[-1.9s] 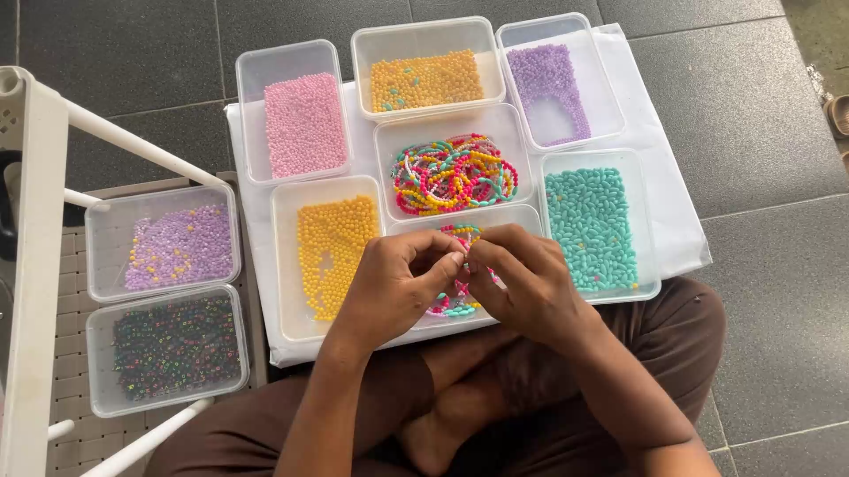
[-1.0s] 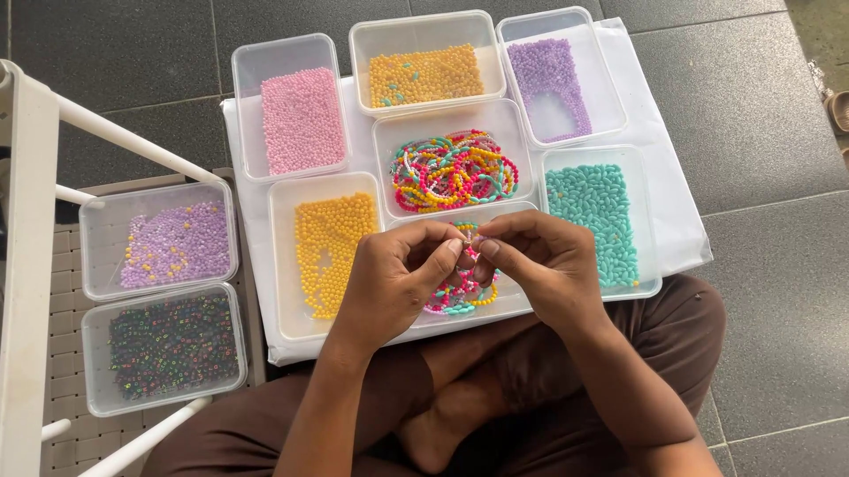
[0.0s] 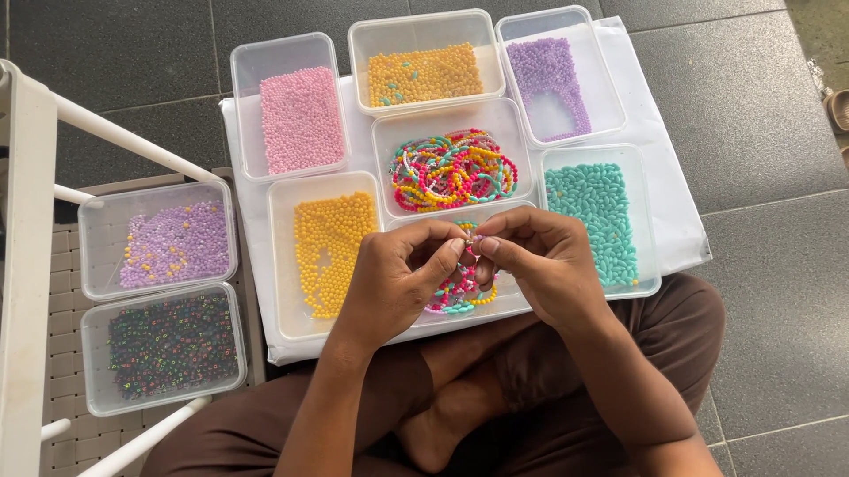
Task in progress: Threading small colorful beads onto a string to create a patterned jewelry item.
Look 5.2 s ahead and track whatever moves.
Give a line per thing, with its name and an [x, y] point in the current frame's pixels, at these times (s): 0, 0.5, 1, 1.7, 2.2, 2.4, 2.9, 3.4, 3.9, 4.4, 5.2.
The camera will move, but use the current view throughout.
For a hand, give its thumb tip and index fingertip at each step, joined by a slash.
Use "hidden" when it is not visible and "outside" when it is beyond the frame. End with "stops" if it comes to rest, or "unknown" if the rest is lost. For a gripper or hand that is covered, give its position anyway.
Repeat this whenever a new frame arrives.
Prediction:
pale pink and turquoise beaded bracelet: [471, 242] [472, 244] [474, 249] [474, 244] [475, 251] [475, 251] [474, 247] [475, 235] [491, 240] stops
left hand: [456, 244]/[469, 244] [458, 244]/[469, 245] [461, 247]/[471, 250] [457, 245]/[467, 246] [468, 253]/[476, 255] [465, 255]/[473, 257] [466, 240]/[474, 246] [457, 228]/[471, 231] [471, 238]/[484, 235] [480, 243]/[492, 238] [476, 246]/[490, 237]
right hand: [484, 243]/[480, 229] [489, 243]/[483, 228] [490, 248]/[485, 232] [493, 250]/[493, 234] [478, 244]/[480, 248] [485, 241]/[474, 257] [494, 229]/[468, 250] [494, 225]/[487, 232] [511, 230]/[520, 218] [511, 230]/[523, 219] [512, 233]/[519, 225]

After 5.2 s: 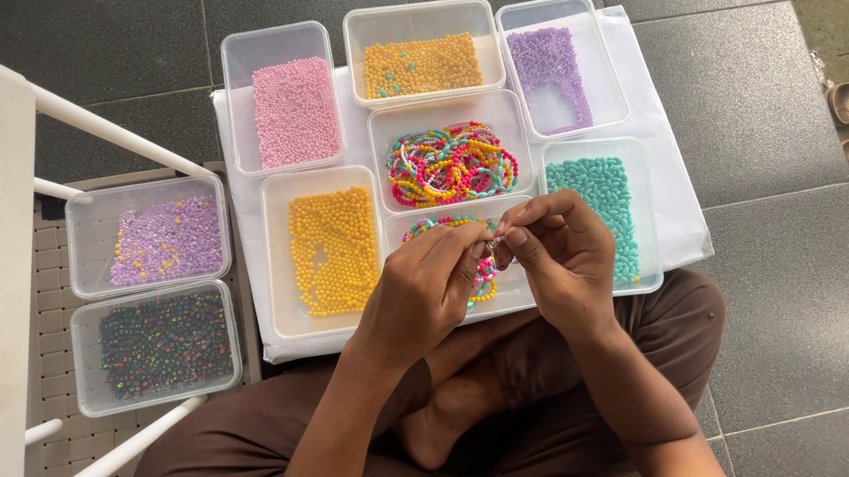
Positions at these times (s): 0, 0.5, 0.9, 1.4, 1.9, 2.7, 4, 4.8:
right hand: [515, 230]/[523, 222] [505, 234]/[498, 232] [499, 242]/[495, 233] [503, 240]/[495, 244] [504, 239]/[496, 240] [501, 238]/[491, 245] [501, 240]/[494, 251] [506, 235]/[489, 262]

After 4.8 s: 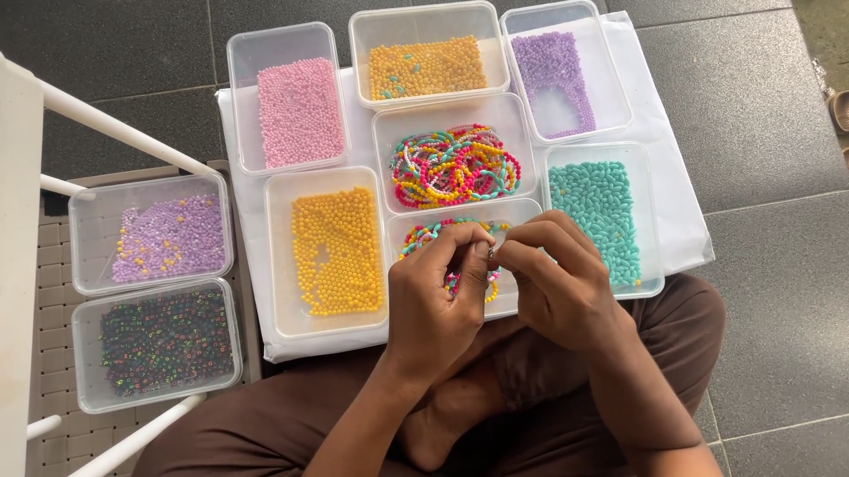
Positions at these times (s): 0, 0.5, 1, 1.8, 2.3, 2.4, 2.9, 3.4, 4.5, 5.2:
pale pink and turquoise beaded bracelet: [494, 250] [491, 256] [493, 255] [490, 259] [491, 255] [491, 256] [495, 252] [487, 239] [436, 142] [434, 149]
left hand: [483, 242]/[492, 247] [482, 242]/[494, 244] [482, 244]/[495, 245] [483, 244]/[493, 239] [479, 241]/[493, 239] [479, 241]/[492, 237] [481, 244]/[494, 240] [474, 234]/[478, 225] [431, 204]/[421, 167] [424, 216]/[435, 209]
right hand: [507, 236]/[490, 262] [503, 247]/[497, 260] [504, 245]/[497, 262] [498, 252]/[489, 262] [504, 251]/[492, 259] [504, 250]/[500, 256] [505, 246]/[500, 250] [463, 256]/[451, 215] [461, 141]/[443, 134] [480, 168]/[449, 141]

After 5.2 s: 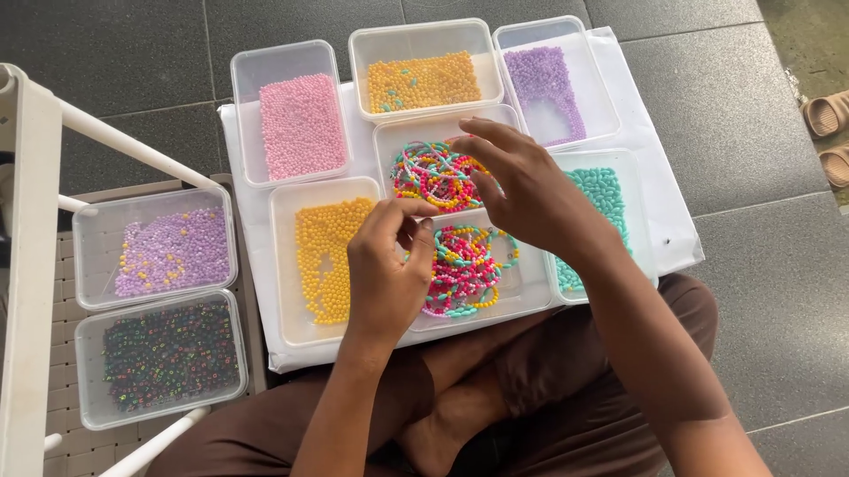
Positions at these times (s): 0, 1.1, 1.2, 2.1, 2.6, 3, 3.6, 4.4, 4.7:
turquoise, yellow and hot pink beaded bracelet: hidden hidden hidden hidden hidden [452, 239] [431, 206] [427, 205] [434, 208]
left hand: [428, 223]/[438, 215] [423, 216]/[429, 214] [423, 216]/[428, 213] [412, 214]/[420, 213] [409, 213]/[419, 212] [426, 219]/[433, 207] [408, 210]/[427, 223] [441, 220]/[434, 200] [453, 221]/[450, 210]
right hand: [480, 176]/[450, 150] [456, 239]/[450, 236] [455, 238]/[451, 235] [466, 225]/[455, 229] [447, 246]/[450, 238] [458, 241]/[461, 247] [464, 206]/[455, 197] stops

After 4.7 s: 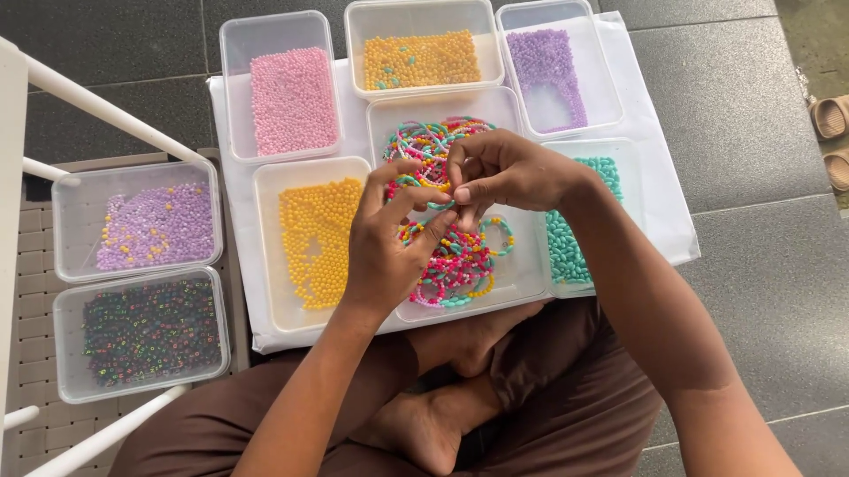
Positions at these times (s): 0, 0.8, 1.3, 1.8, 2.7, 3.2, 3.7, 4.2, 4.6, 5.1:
turquoise, yellow and hot pink beaded bracelet: [432, 197] [442, 198] [448, 204] [444, 197] [419, 169] [409, 166] [420, 182] [424, 182] stops
left hand: [451, 210]/[448, 199] [441, 208]/[441, 203] [448, 212]/[448, 203] [443, 215]/[443, 193] [359, 182]/[359, 163] [365, 189]/[357, 161] [379, 190]/[386, 175] [388, 191]/[397, 180] stops
right hand: [467, 196]/[452, 190] [469, 190]/[454, 187] [473, 199]/[458, 193] [471, 184]/[457, 182] [483, 136]/[462, 130] [484, 135]/[463, 127] [484, 146]/[463, 140] [485, 154]/[464, 144] stops

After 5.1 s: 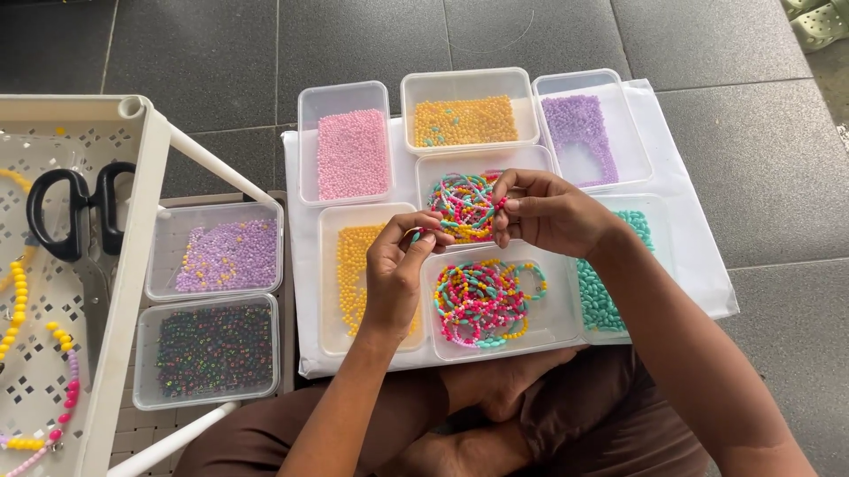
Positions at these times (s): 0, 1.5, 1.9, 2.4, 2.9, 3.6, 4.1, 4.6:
turquoise, yellow and hot pink beaded bracelet: [462, 227] [462, 228] [463, 231] [472, 237] stops
left hand: [428, 234]/[438, 224] [430, 235]/[440, 227] [441, 240]/[451, 230] [471, 254]/[473, 235] [467, 247]/[471, 237] [471, 248]/[471, 236] [467, 247]/[469, 236] [464, 248]/[465, 233]
right hand: [512, 204]/[494, 196] [511, 207]/[493, 197] [510, 207]/[491, 198] [504, 225]/[486, 221] [502, 229]/[487, 226] [500, 237]/[486, 227] [495, 243]/[483, 229] [499, 227]/[490, 220]

